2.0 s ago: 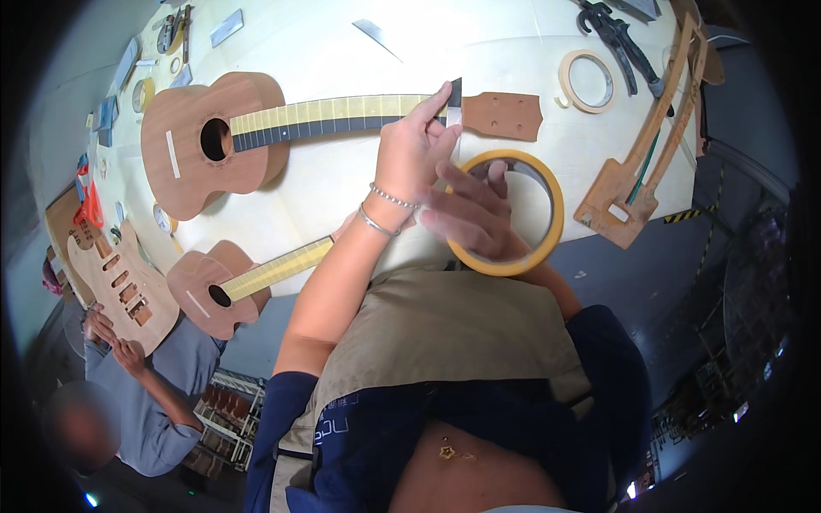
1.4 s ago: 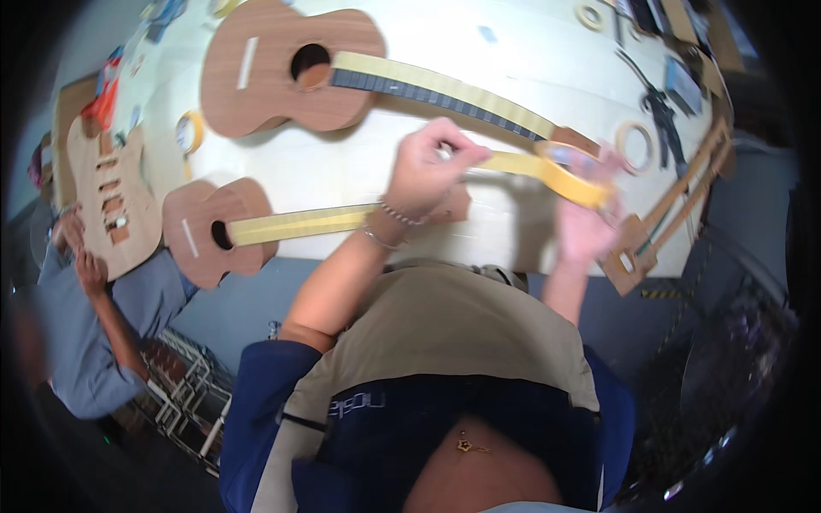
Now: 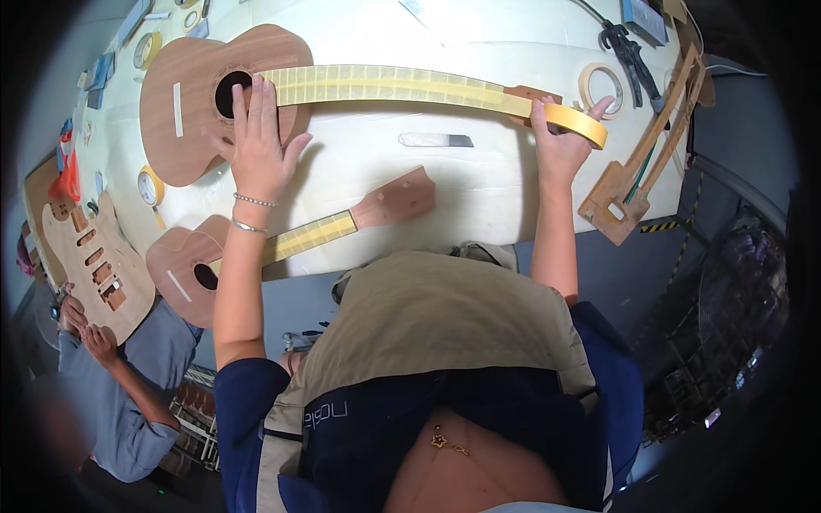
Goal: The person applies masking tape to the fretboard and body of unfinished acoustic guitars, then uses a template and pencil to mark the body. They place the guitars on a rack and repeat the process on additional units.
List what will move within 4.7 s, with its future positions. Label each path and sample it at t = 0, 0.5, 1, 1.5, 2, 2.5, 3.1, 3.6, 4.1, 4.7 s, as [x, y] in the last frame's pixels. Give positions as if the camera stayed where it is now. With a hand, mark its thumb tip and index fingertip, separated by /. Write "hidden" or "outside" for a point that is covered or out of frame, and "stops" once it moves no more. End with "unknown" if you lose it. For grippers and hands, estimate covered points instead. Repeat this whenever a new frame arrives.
wooden guitar with taped fretboard: [254, 92] [254, 92] [254, 92] [254, 92] [257, 83] [119, 202] [165, 321] [164, 340] [250, 438] [309, 369]
wooden guitar with taped fretboard: [214, 272] [214, 272] [214, 272] [214, 272] [214, 272] [234, 308] [170, 421] [177, 338] [231, 422] [295, 368]
yellow masking tape roll: [572, 124] [572, 127] [573, 128] [520, 38] [537, 19] stops
flat metal blade: [436, 140] [436, 140] [474, 119] [463, 130] [453, 142] [453, 142] hidden hidden hidden hidden
left hand: [319, 131]/[268, 81] [441, 148]/[444, 137] [492, 124]/[481, 82] [483, 132]/[487, 94] [378, 87]/[363, 61] unknown
right hand: [535, 104]/[604, 104] [553, 106]/[571, 88] [547, 110]/[534, 97] [488, 83]/[488, 52] [383, 282]/[380, 267] [342, 247]/[332, 224] unknown

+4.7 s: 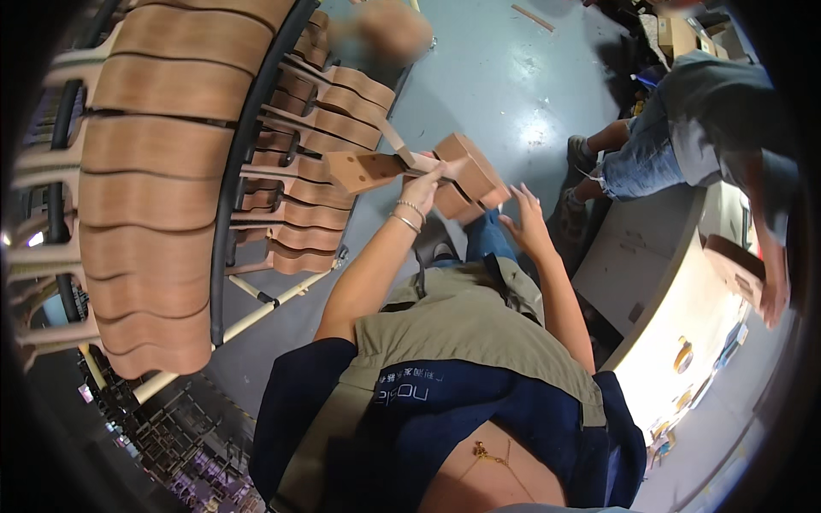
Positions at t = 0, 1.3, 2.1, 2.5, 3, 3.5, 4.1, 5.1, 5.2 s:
wooden guitar with taped fretboard: [452, 190] [360, 74] [360, 71] [360, 71] hidden hidden hidden hidden hidden
wooden guitar with taped fretboard: [467, 167] [371, 52] [369, 58] [369, 58] hidden hidden hidden hidden hidden
wooden guitar with dark fretboard: hidden [353, 104] [340, 111] [366, 90] [524, 185] [560, 383] [586, 403] [597, 449] [597, 449]
wooden guitar with dark fretboard: hidden [360, 90] [347, 110] [369, 89] [517, 203] [474, 460] [452, 482] [526, 482] [528, 482]
left hand: [445, 164]/[432, 155] [339, 46]/[329, 50] [306, 94]/[309, 100] [354, 97]/[343, 94] [474, 213]/[485, 194] [684, 444]/[693, 431] [620, 449]/[623, 444] [521, 468]/[539, 459] [517, 468]/[536, 460]
right hand: [503, 217]/[514, 188] [523, 187]/[527, 187] [507, 184]/[506, 187] [482, 200]/[485, 200] [470, 194]/[491, 179] [489, 506]/[495, 502] [498, 512]/[493, 501] [457, 500]/[453, 504] [458, 499]/[458, 500]

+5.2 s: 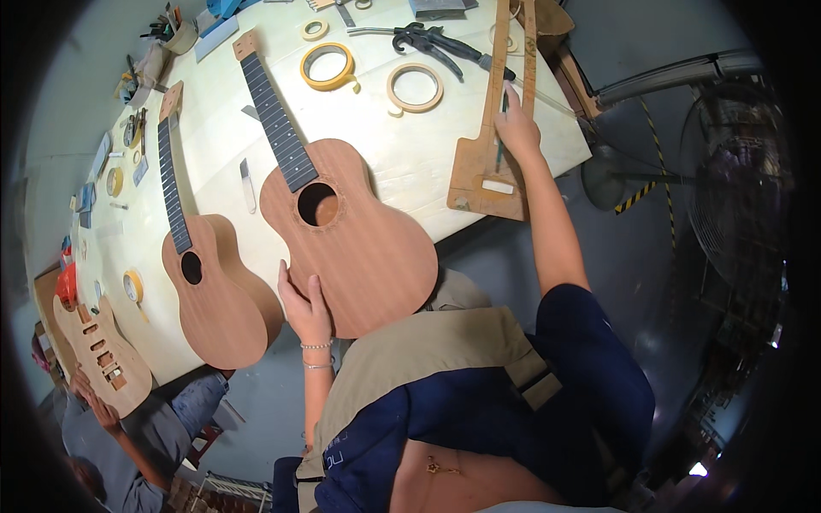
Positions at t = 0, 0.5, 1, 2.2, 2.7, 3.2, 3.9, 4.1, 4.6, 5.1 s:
wooden guitar with dark fretboard: [190, 256] [190, 256] [190, 256] [190, 256] [190, 256] [208, 236] [216, 232] stops
slotted wooden template: [494, 144] [502, 146] [308, 217] [329, 241] [345, 224] [238, 256] [194, 283] [201, 296] [209, 292] [212, 294]
green pencil: [502, 133] [521, 182] [346, 210] [416, 247] [414, 205] [319, 227] [230, 278] [243, 288] [245, 312] [255, 311]
left hand: [314, 276]/[285, 262] [326, 277]/[288, 261] [388, 321]/[316, 291] [393, 317]/[349, 283] [371, 333]/[324, 292] [222, 332]/[199, 315] unknown
right hand: [505, 115]/[510, 98] [508, 176]/[524, 159] [346, 227]/[340, 200] [371, 242]/[376, 244] [396, 192]/[418, 187] [288, 210]/[307, 214] [234, 289]/[216, 269] [243, 297]/[237, 286] [224, 300]/[220, 283] [236, 304]/[239, 303]

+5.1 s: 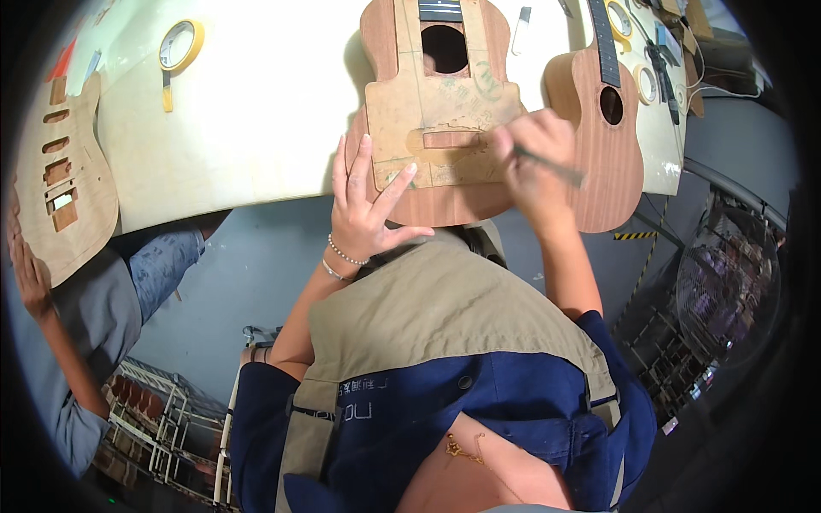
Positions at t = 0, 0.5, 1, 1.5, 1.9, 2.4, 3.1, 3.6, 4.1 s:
wooden guitar with dark fretboard: [443, 36] [443, 36] [434, 23] [459, 30] stops
slotted wooden template: [445, 96] [448, 97] [669, 185] [649, 157] [660, 159] stops
green pencil: [539, 160] [510, 135] [688, 265] [658, 189] [664, 155] stops
cream masking tape roll: [645, 85] [645, 85] [645, 85] [645, 85] [645, 85] [695, 147] [665, 197] [650, 187] [645, 185]
left hand: [435, 229]/[413, 165] [427, 230]/[391, 152] [391, 190]/[310, 123] [553, 146]/[578, 110] [607, 113]/[622, 86] [648, 163]/[643, 157] [587, 185]/[580, 184] [575, 175]/[571, 170] [538, 141]/[528, 118]
right hand: [492, 132]/[493, 135] [502, 110]/[520, 120] [689, 221]/[687, 240] [658, 179]/[661, 185] [648, 95]/[647, 95] [694, 154]/[698, 130] [643, 183]/[651, 169] [622, 175]/[629, 161] [620, 175]/[625, 162]

